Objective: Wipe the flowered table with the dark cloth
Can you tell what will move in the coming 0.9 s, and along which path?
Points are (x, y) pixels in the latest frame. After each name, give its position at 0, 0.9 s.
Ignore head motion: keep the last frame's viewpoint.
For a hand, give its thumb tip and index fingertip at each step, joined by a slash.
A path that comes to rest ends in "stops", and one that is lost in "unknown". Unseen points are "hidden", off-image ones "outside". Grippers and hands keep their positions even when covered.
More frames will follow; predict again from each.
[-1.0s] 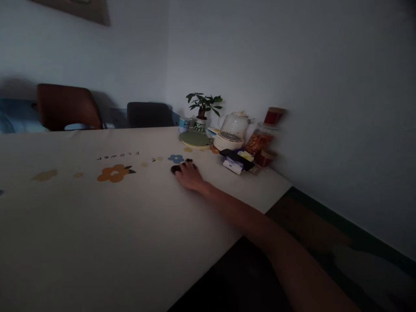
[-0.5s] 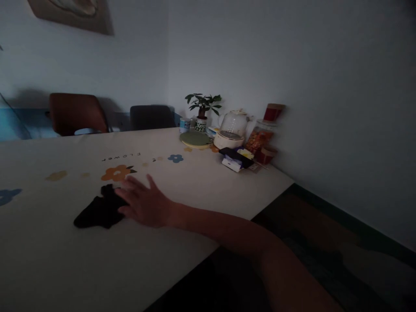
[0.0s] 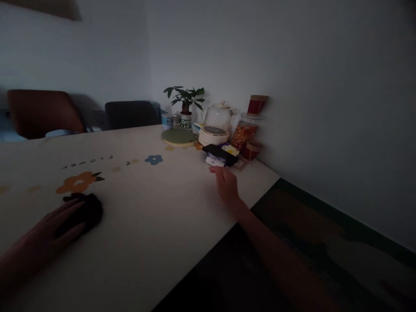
dark cloth: (83, 213) (206, 176)
left hand: (80, 220)/(83, 201) (212, 181)/(210, 175)
right hand: (216, 167)/(207, 171) (236, 165)/(225, 170)

